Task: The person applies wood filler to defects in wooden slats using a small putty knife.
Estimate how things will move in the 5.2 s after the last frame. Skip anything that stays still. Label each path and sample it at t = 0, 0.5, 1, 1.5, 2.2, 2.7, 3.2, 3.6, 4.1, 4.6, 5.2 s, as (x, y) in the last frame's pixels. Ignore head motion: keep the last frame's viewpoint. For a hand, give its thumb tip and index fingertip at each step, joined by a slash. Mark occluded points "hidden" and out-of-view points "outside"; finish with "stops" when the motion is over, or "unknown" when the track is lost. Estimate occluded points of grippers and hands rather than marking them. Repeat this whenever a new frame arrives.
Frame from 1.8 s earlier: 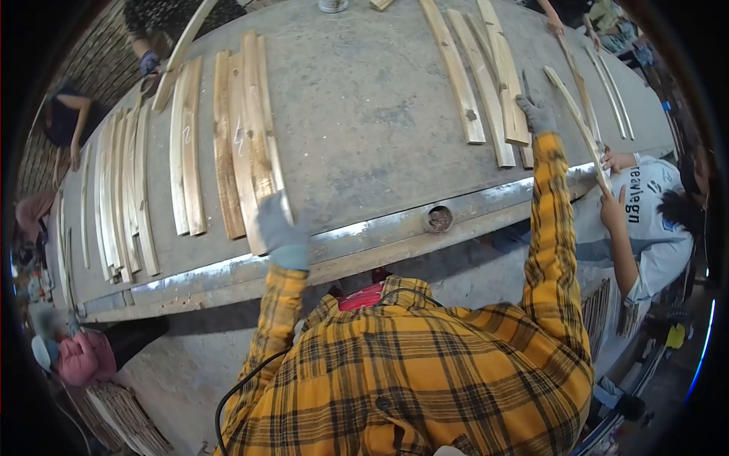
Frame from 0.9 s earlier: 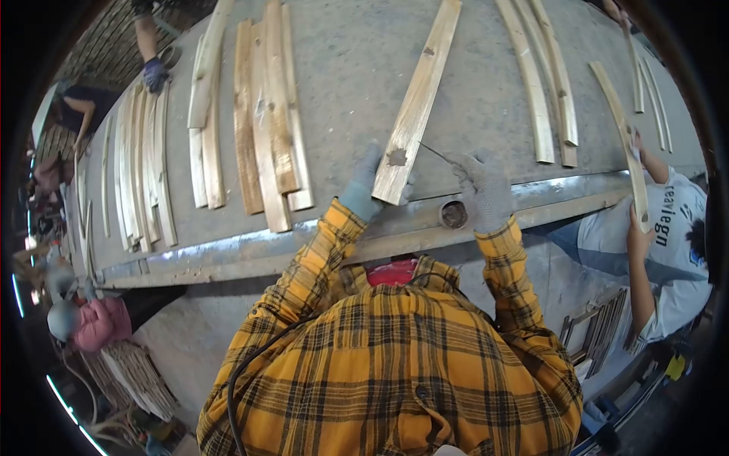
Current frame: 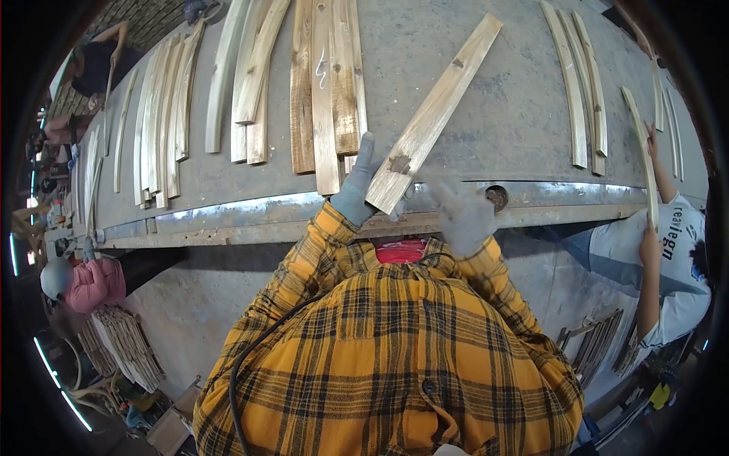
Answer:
small putty knife: (410, 165) (399, 170) (399, 169) (403, 178) (466, 204) (428, 188) (395, 172) (394, 173) (450, 146) (565, 88) (359, 121)
wooden slat with large filled knot: (436, 111) (433, 113) (433, 113) (431, 113) (428, 120) (428, 120) (428, 119) (428, 118) (454, 115) (517, 61) (517, 61)
wooden slat chalked 2: hidden hidden hidden hidden hidden hidden hidden hidden (347, 46) (347, 46) (318, 53)
left hand: (361, 133)/(413, 160) (355, 135)/(410, 162) (358, 136)/(409, 168) (355, 138)/(405, 169) (363, 150)/(399, 179) (356, 149)/(400, 177) (350, 145)/(399, 172) (350, 143)/(397, 175) (385, 142)/(432, 187) (397, 150)/(372, 122) (312, 95)/(336, 102)
right hand: (434, 198)/(423, 166) (434, 196)/(416, 172) (434, 197)/(417, 173) (435, 207)/(423, 184) (480, 204)/(482, 201) (453, 208)/(441, 188) (432, 197)/(414, 174) (426, 206)/(407, 182) (435, 172)/(442, 166) (541, 99)/(554, 94) (360, 148)/(375, 120)

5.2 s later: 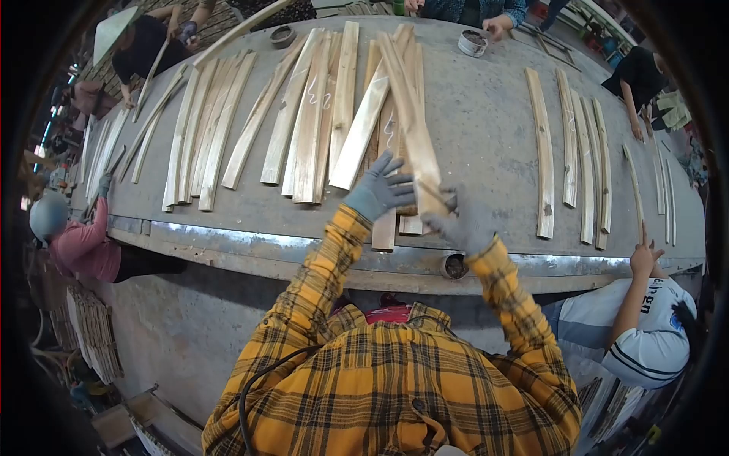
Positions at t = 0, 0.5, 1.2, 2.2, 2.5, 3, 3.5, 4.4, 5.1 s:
small putty knife: (432, 190) (494, 178) (460, 189) (448, 260) (440, 262) (487, 217) (491, 172) (494, 176) (501, 170)
wooden slat chalked 2: (410, 120) (403, 192) (429, 219) (412, 215) (411, 219) (417, 216) (421, 210) (421, 208) (420, 204)
left hand: (389, 154)/(399, 165) (357, 270)/(368, 248) (383, 268)/(386, 257) (350, 280)/(344, 238) (348, 282)/(345, 238) (343, 288)/(341, 242) (341, 297)/(329, 249) (334, 301)/(322, 248) (329, 299)/(316, 249)
right hand: (431, 214)/(443, 193) (498, 193)/(493, 188) (475, 201)/(466, 186) (462, 261)/(460, 252) (449, 266)/(447, 260) (487, 229)/(483, 231) (501, 187)/(496, 175) (501, 191)/(499, 183) (507, 189)/(506, 178)

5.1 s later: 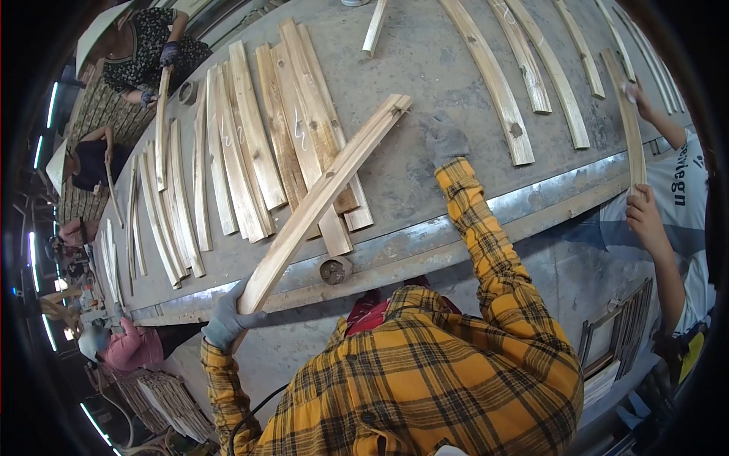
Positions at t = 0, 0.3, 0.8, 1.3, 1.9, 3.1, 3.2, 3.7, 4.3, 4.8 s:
small putty knife: (410, 113) (412, 116) (450, 121) (403, 174) (401, 132) (548, 112) (536, 89) (408, 133) (514, 79) (398, 131)
wooden slat chalked 2: (318, 199) (318, 198) (324, 206) (355, 215) (346, 217) (511, 106) (507, 87) (504, 67) stops
brown wooden slat chalked 5: (312, 109) (312, 109) (312, 109) (312, 109) (312, 109) (312, 109) (316, 126) (324, 179) (494, 75) (484, 70)
pale wooden slat chalked 4: (330, 114) (330, 114) (330, 114) (330, 114) (330, 114) (330, 114) (330, 114) (330, 114) (326, 112) (335, 141)
left hand: (266, 318)/(251, 277) (265, 313)/(246, 270) (271, 301)/(301, 288) (323, 247)/(373, 258) (318, 248)/(364, 259) (366, 171)/(330, 154) (352, 189)/(339, 170) (346, 280)/(361, 249) (383, 179)/(353, 170) (375, 226)/(350, 195)
right hand: (426, 130)/(420, 118) (427, 129)/(419, 120) (439, 138)/(438, 136) (393, 193)/(393, 187) (424, 142)/(408, 128) (526, 135)/(535, 114) (526, 109)/(533, 90) (424, 145)/(415, 136) (498, 92)/(506, 87) (412, 141)/(407, 133)

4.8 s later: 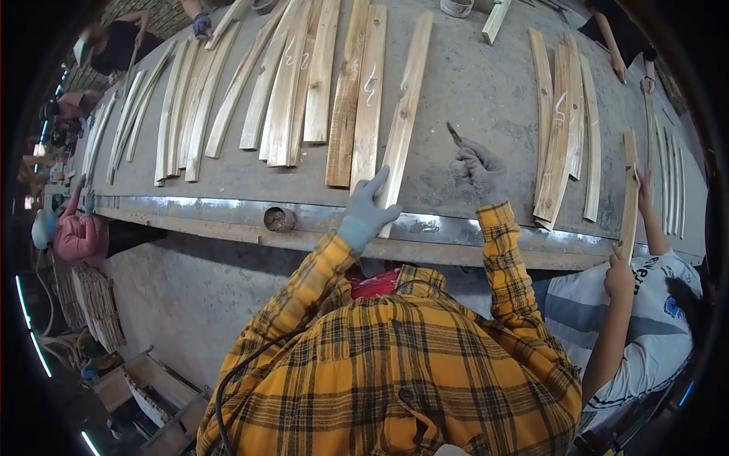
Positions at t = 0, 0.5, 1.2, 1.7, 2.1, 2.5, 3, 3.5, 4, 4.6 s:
small putty knife: (456, 136) (409, 139) (391, 144) (384, 144) (379, 150) (372, 169) (399, 156) (538, 139) (373, 155) (369, 124)
pale wooden slat chalked 4: (406, 114) (390, 139) (375, 136) (367, 136) (365, 134) (360, 132) (368, 155) (523, 133) (520, 118) (520, 118)
tan wooden slat chalked 3: (370, 97) (370, 97) (370, 97) (370, 97) (370, 97) (370, 97) (370, 97) (364, 93) (340, 123) (314, 135)
left hand: (396, 209)/(383, 170) (364, 234)/(354, 192) (335, 231)/(335, 188) (326, 231)/(327, 187) (320, 227)/(322, 184) (312, 222)/(297, 191) (328, 243)/(321, 216) (381, 203)/(364, 164) (332, 226)/(309, 173) (286, 234)/(278, 185)
right hand: (465, 151)/(462, 141) (424, 158)/(421, 139) (413, 170)/(403, 151) (409, 164)/(397, 146) (403, 170)/(389, 150) (391, 179)/(384, 168) (393, 173)/(397, 165) (521, 151)/(528, 147) (386, 170)/(380, 152) (368, 140)/(364, 136)

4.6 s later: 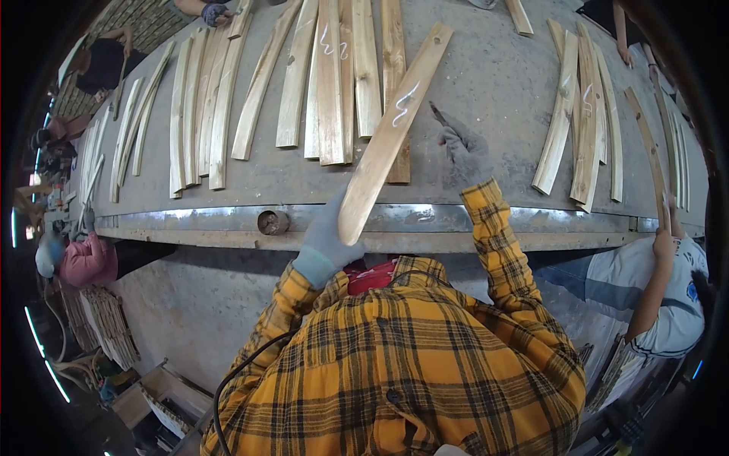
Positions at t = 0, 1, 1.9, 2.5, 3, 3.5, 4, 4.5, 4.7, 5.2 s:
small putty knife: (440, 117) (398, 128) (430, 119) (422, 134) (390, 144) (396, 149) (400, 153) (450, 172) (472, 172) (528, 176)
tan wooden slat chalked 3: (394, 128) (386, 124) (359, 138) (369, 138) (356, 130) (499, 150) (555, 108) stops
dark brown wooden slat: (393, 57) (393, 57) (393, 57) (393, 57) (393, 57) (393, 57) (388, 71) (414, 86) (434, 98) (507, 108)
pale wooden slat with dark knot: (366, 64) (366, 64) (366, 64) (366, 64) (366, 64) (366, 64) (366, 64) (366, 64) (362, 35) (376, 83)
left hand: (361, 239)/(346, 184) (340, 244)/(326, 188) (306, 211)/(331, 220) (346, 206)/(360, 228) (342, 216)/(342, 229) (396, 163)/(390, 149) (348, 128)/(350, 122) (369, 149)/(366, 144) (388, 114)/(376, 91) (366, 159)/(367, 134)
right hand: (441, 135)/(432, 130) (420, 135)/(408, 119) (437, 131)/(435, 120) (420, 146)/(407, 149) (387, 160)/(392, 141) (480, 175)/(493, 166) (395, 168)/(426, 148) (427, 182)/(423, 183) (449, 207)/(444, 198) (509, 176)/(522, 172)

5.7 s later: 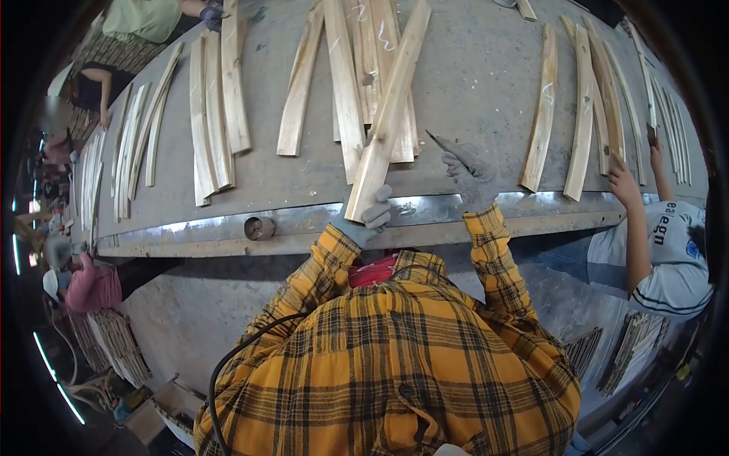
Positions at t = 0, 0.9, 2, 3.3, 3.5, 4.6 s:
small putty knife: (439, 142) (365, 145) (450, 127) (518, 98) (457, 103) (512, 74)
pale wooden slat with dark knot: (391, 112) (370, 126) (433, 117) (529, 35) stops
light wooden slat chalked 3: (388, 51) (388, 51) (388, 51) (409, 72) (410, 103) (496, 80)
left hand: (358, 173)/(388, 181) (333, 183)/(363, 195) (426, 230)/(404, 192) (431, 181)/(407, 148) (421, 200)/(419, 176) (380, 162)/(344, 132)
right hand: (446, 158)/(445, 139) (389, 167)/(372, 149) (442, 136)/(438, 145) (514, 109)/(511, 108) (452, 116)/(446, 117) (496, 92)/(505, 81)

